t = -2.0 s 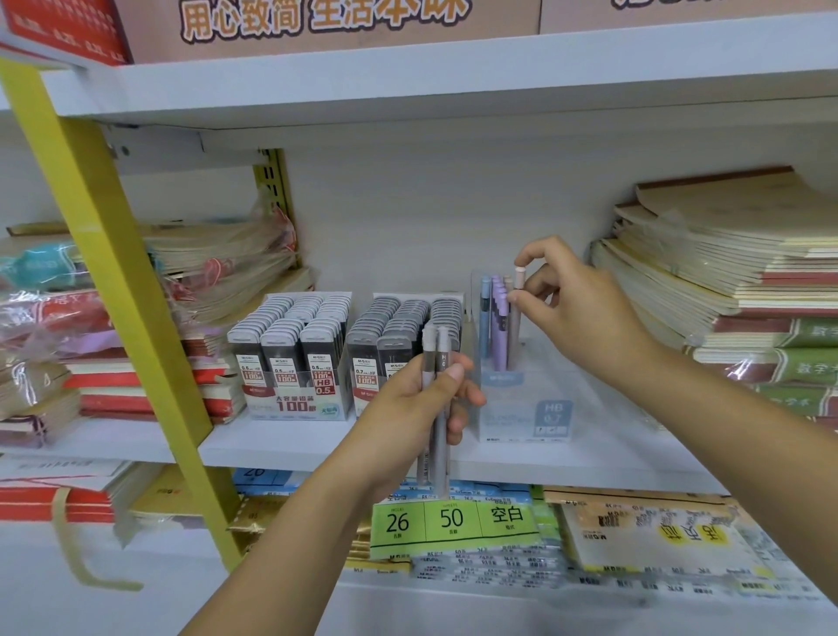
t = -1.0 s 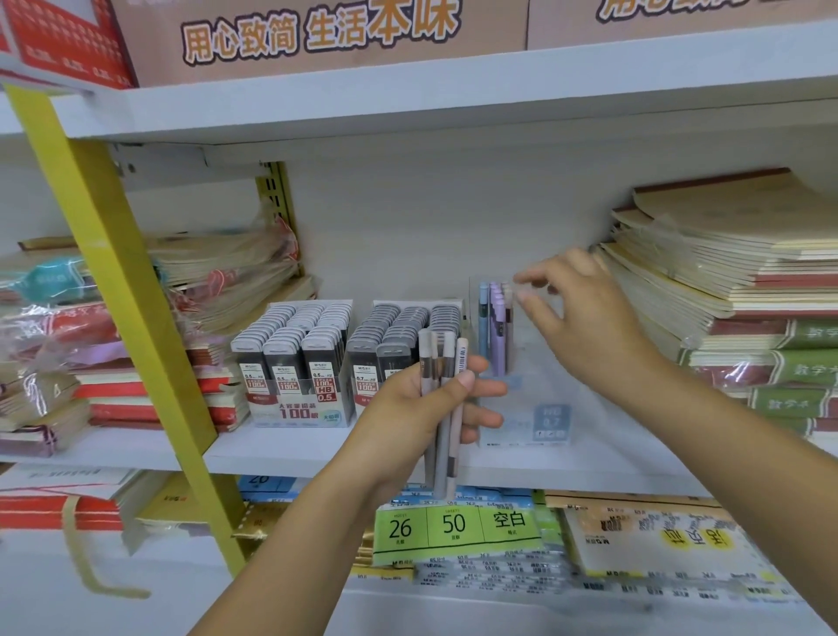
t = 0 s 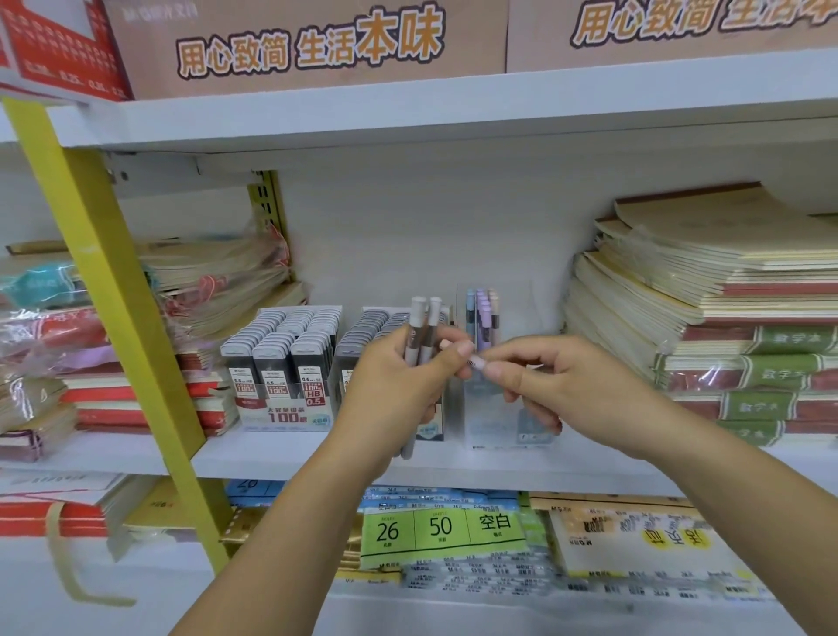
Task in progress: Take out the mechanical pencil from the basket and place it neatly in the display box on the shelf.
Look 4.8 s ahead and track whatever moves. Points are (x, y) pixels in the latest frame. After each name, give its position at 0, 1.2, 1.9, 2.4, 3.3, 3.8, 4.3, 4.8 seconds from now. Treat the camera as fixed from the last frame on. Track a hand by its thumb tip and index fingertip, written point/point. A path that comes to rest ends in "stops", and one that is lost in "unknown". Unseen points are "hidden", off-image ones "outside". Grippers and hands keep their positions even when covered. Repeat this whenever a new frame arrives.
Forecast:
bunch of gray and pink pencils: (416, 370) (431, 409) (426, 411) (428, 403) (428, 410) hidden hidden hidden
pale pink mechanical pencil: (465, 357) (500, 342) hidden hidden hidden hidden hidden hidden
gray mechanical pencil: hidden hidden (494, 341) (513, 309) (505, 327) hidden hidden hidden
pale pink mechanical pencil: hidden hidden hidden hidden hidden (486, 363) (527, 320) (507, 337)
left hand: (464, 341)/(467, 340) (455, 374)/(474, 371) (468, 380)/(487, 374) (468, 383)/(483, 367) (455, 383)/(475, 382) (478, 388)/(503, 386) (456, 385)/(480, 370) (456, 379)/(478, 365)
right hand: (482, 369)/(465, 362) (497, 322)/(506, 303) (511, 299)/(509, 289) (513, 281)/(523, 273) (513, 289)/(509, 277) (511, 308)/(500, 308) (537, 286)/(542, 272) (499, 318)/(510, 293)

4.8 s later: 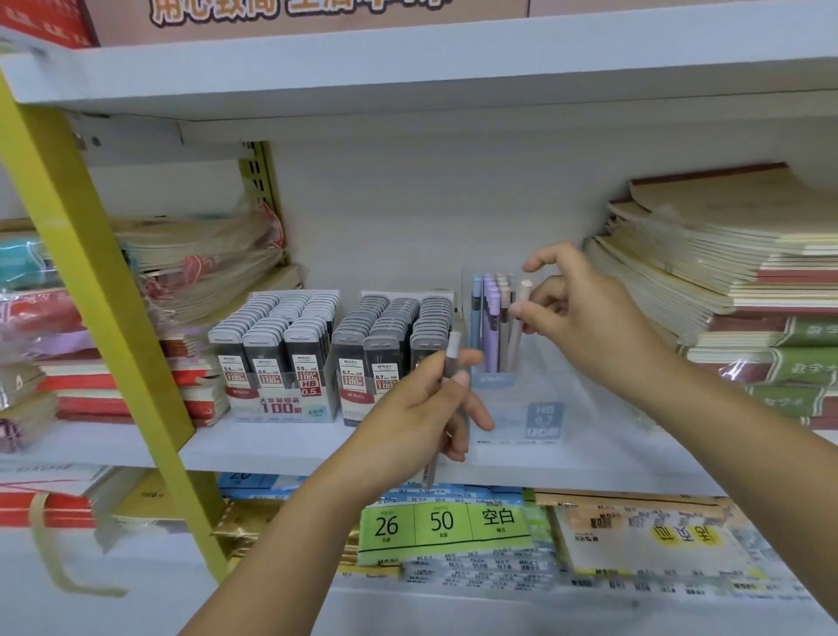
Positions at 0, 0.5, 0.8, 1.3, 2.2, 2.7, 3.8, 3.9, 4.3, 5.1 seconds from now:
gray mechanical pencil: (441, 409) (461, 372) (550, 296) (521, 308) (525, 317) hidden hidden hidden hidden hidden
left hand: (462, 371)/(486, 355) (484, 367)/(504, 375) (478, 377)/(486, 339) (473, 393)/(485, 366) (473, 395)/(486, 368) outside/(396, 619) outside outside outside outside
right hand: (509, 305)/(522, 278) (476, 338)/(466, 319) (601, 243)/(606, 229) (524, 280)/(521, 269) (529, 281)/(525, 275) (508, 619)/(495, 616) outside outside outside outside/(450, 621)

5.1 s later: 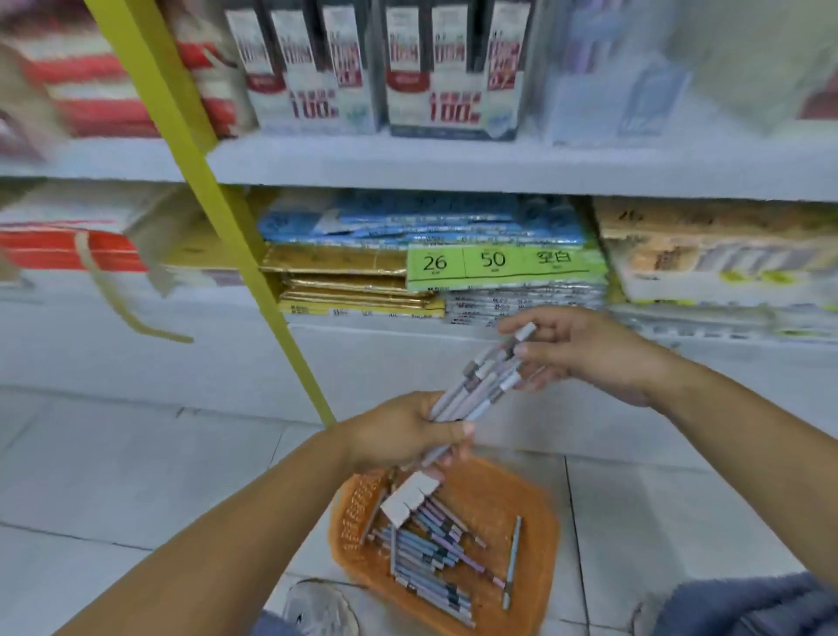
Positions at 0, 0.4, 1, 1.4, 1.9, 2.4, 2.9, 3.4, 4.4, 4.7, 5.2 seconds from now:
bunch of gray, pink and purple pencils: (465, 404) (524, 280) outside outside outside outside outside outside outside outside outside
gray mechanical pencil: (487, 370) (550, 246) outside outside hidden hidden hidden hidden hidden hidden hidden
left hand: (474, 429)/(474, 432) (516, 322)/(512, 322) outside outside outside outside outside outside outside outside outside
right hand: (514, 357)/(499, 338) (596, 201)/(594, 180) outside outside outside outside outside outside outside outside outside

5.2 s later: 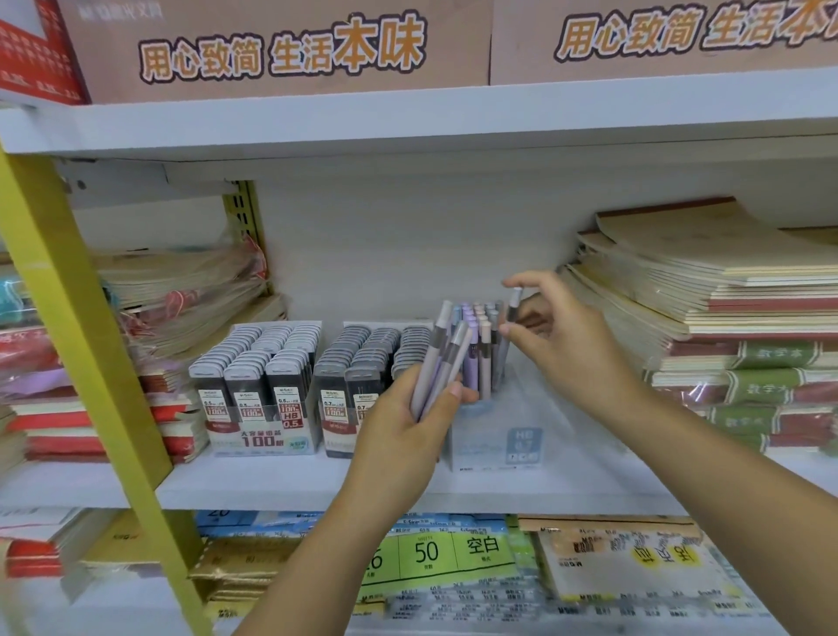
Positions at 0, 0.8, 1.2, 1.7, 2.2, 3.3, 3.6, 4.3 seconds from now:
bunch of gray, pink and purple pencils: (435, 374) (426, 374) (421, 393) (420, 352) (422, 385) (440, 386) stops
blue-gray mechanical pencil: (507, 333) (496, 357) hidden hidden hidden hidden hidden hidden
pale pink mechanical pencil: (453, 371) (446, 368) (499, 356) (464, 381) (520, 327) (494, 357) (487, 365) (487, 365)
gray mechanical pencil: hidden hidden hidden hidden hidden (460, 393) (509, 341) (509, 353)
purple mechanical pencil: hidden hidden (425, 382) (425, 348) hidden (450, 380) stops
left hand: (452, 379)/(474, 387) (445, 377)/(460, 378) (451, 397)/(462, 391) (456, 368)/(459, 366) (440, 381)/(466, 387) (478, 381)/(493, 387) (453, 394)/(474, 403) (446, 385)/(470, 394)
right hand: (498, 327)/(501, 286) (486, 323)/(481, 300) (516, 326)/(521, 304) (485, 398)/(459, 361) (522, 304)/(546, 246) (469, 353)/(466, 318) (544, 304)/(547, 278) (506, 334)/(507, 311)

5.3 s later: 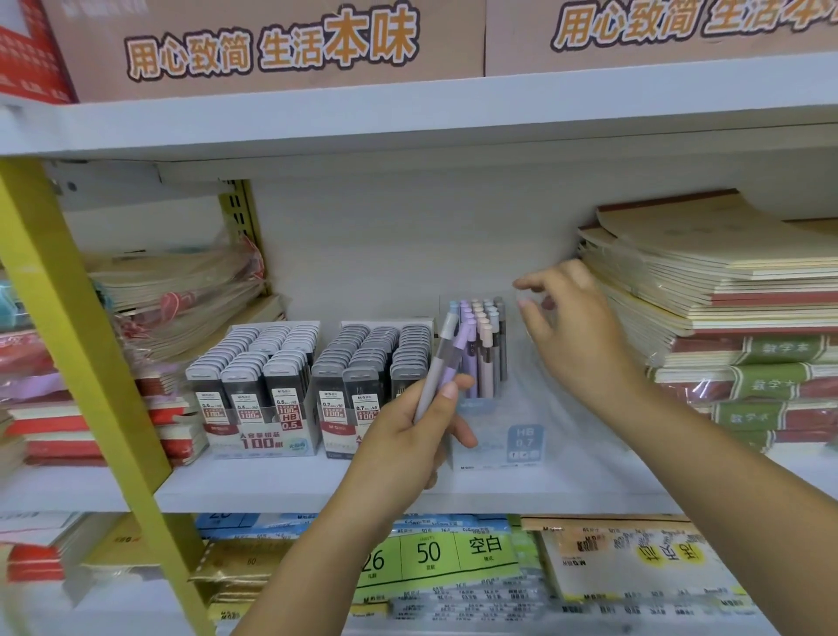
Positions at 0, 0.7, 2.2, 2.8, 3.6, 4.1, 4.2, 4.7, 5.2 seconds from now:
purple mechanical pencil: (449, 374) (532, 322) (474, 362) (474, 362) hidden hidden hidden hidden hidden
gray mechanical pencil: hidden (440, 389) (519, 332) (513, 345) hidden hidden hidden hidden hidden
left hand: (452, 375)/(478, 376) (456, 388)/(481, 387) (455, 411)/(457, 390) (451, 416)/(456, 392) outside outside outside outside outside
right hand: (520, 301)/(512, 290) (540, 287)/(563, 256) (518, 312)/(522, 298) (512, 326)/(511, 309) outside outside outside outside outside

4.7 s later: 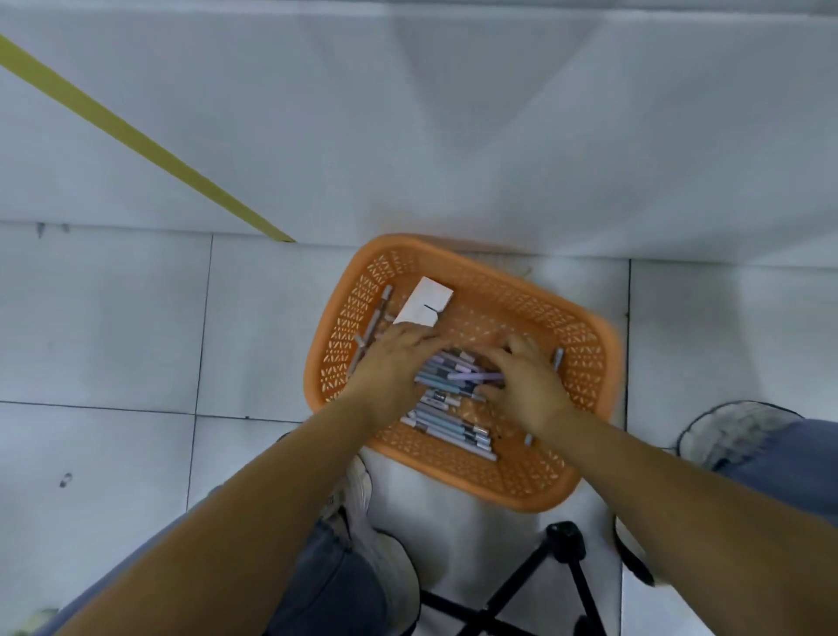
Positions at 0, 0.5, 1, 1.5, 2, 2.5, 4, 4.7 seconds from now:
white slotted card divider: (419, 309) (403, 306) (387, 335) (387, 335) (387, 335) (387, 335) hidden hidden
bunch of blue and pastel pencils: (439, 371) (443, 372) (428, 376) (409, 354) (429, 385) (429, 397) hidden hidden
purple mechanical pencil: (482, 376) (498, 348) (502, 344) (492, 356) (482, 396) (507, 395) hidden hidden
gray mechanical pencil: hidden hidden (466, 363) (477, 376) (480, 380) (499, 382) hidden hidden
left hand: (423, 382)/(444, 335) (439, 383)/(447, 332) (428, 374)/(429, 347) (416, 345)/(414, 343) (437, 406)/(433, 357) (426, 408)/(431, 383) unknown
right hand: (478, 386)/(473, 347) (498, 340)/(499, 380) (501, 343)/(507, 337) (509, 352)/(508, 343) (463, 392)/(486, 390) (487, 399)/(491, 385) unknown

